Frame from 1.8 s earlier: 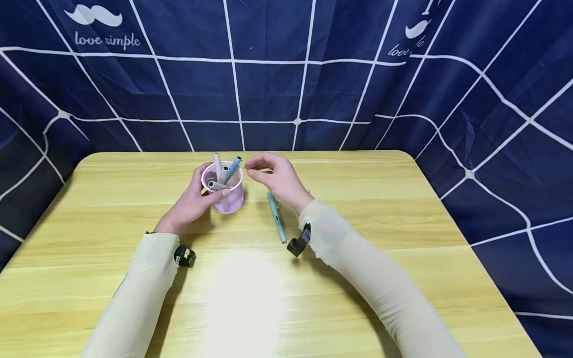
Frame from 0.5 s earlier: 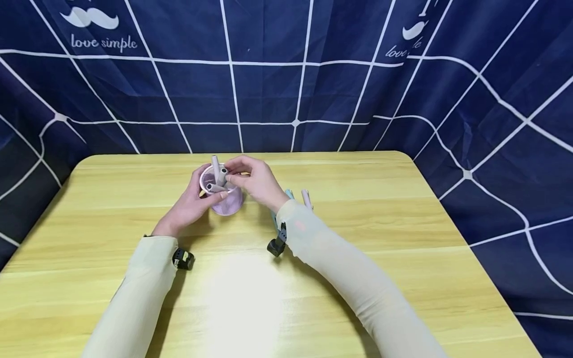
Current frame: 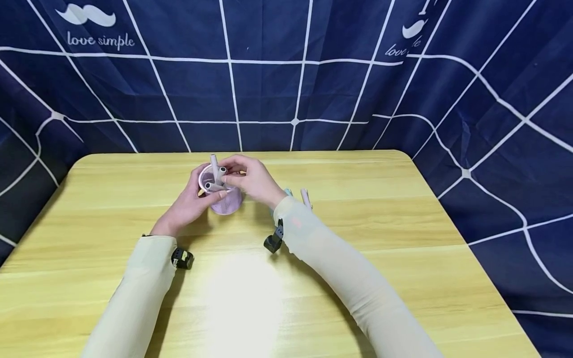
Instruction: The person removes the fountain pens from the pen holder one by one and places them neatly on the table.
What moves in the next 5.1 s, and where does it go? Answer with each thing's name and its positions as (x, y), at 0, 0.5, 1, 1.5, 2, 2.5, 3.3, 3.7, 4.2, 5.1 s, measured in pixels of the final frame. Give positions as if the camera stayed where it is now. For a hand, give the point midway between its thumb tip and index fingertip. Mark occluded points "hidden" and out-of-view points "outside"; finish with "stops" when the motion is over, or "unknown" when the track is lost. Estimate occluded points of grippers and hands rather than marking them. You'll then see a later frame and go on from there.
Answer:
pale pinkish-beige fountain pen: (221, 178) (221, 178) (220, 178) (223, 179) (223, 178) (228, 172) (245, 162) (255, 159) (277, 161) (301, 166)
right hand: (226, 172) (226, 173) (225, 171) (229, 168) (233, 164) (245, 153) (268, 141) (278, 139) (298, 141) (321, 145)

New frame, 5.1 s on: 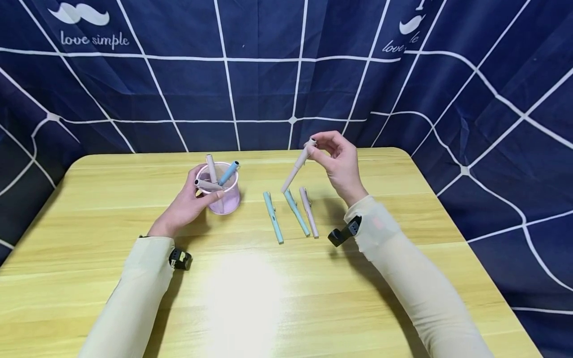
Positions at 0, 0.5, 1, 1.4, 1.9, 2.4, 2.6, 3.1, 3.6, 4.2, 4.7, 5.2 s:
pale pinkish-beige fountain pen: (298, 165) (302, 163) (314, 169) (326, 180) (334, 197) (332, 203) (332, 204) (330, 208) (330, 211) (330, 212) (332, 212) (327, 209)
right hand: (318, 143) (323, 143) (333, 145) (340, 153) (342, 169) (338, 175) (336, 177) (330, 182) (329, 188) (328, 189) (329, 185) (324, 173)

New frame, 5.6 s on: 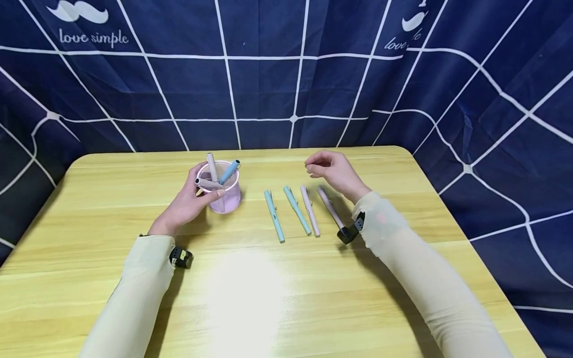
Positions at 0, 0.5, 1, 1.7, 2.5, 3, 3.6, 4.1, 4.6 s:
blue fountain pen: (227, 175) (227, 175) (227, 175) (226, 174) (227, 176) (227, 175) (229, 170) (232, 166) (238, 164)
right hand: (315, 165) (289, 162) (255, 157) (245, 161) (241, 162) (243, 159) (247, 152) (251, 146) (259, 142)

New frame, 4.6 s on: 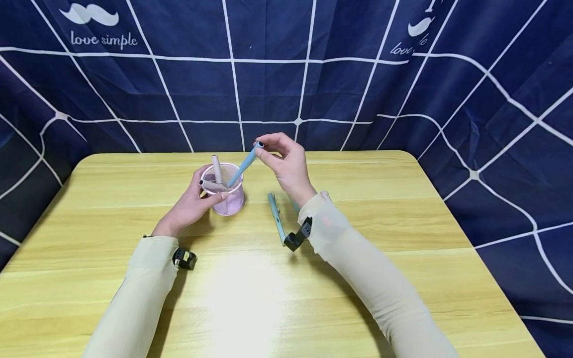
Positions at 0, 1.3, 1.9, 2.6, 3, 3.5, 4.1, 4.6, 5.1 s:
blue fountain pen: (244, 166) (305, 171) (320, 174) (353, 194) (362, 200) (361, 209) (358, 211) (362, 213) (362, 214)
right hand: (265, 144) (331, 145) (344, 149) (365, 164) (373, 171) (365, 181) (358, 185) (355, 190) (355, 191)

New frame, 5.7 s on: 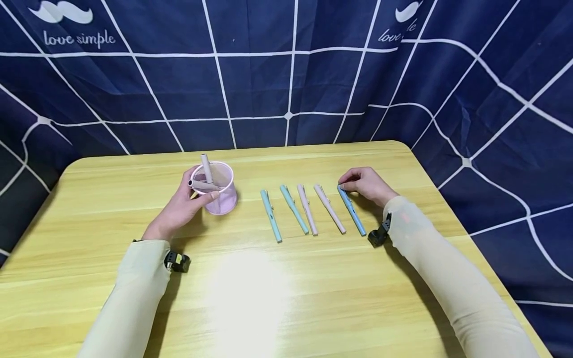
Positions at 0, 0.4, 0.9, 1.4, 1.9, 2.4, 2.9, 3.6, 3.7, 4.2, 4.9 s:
right hand: (349, 185) (351, 185) (351, 170) (326, 164) (263, 170) (209, 176) (197, 179) (195, 185) (197, 186) (199, 188) (200, 180)

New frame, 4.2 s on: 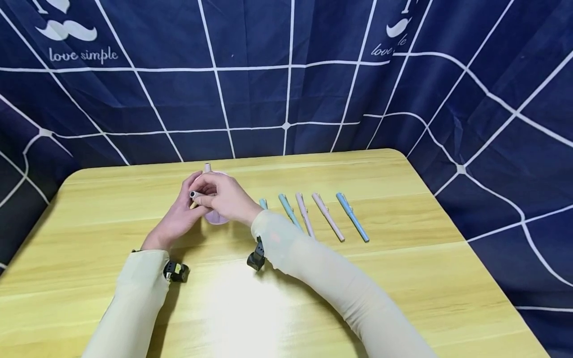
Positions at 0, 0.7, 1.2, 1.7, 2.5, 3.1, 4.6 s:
pale grey-beige fountain pen: (200, 196) (201, 192) (212, 187) (219, 180) (241, 163) (281, 169) (351, 190)
right hand: (198, 197) (199, 189) (215, 170) (225, 158) (254, 133) (293, 137) (356, 159)

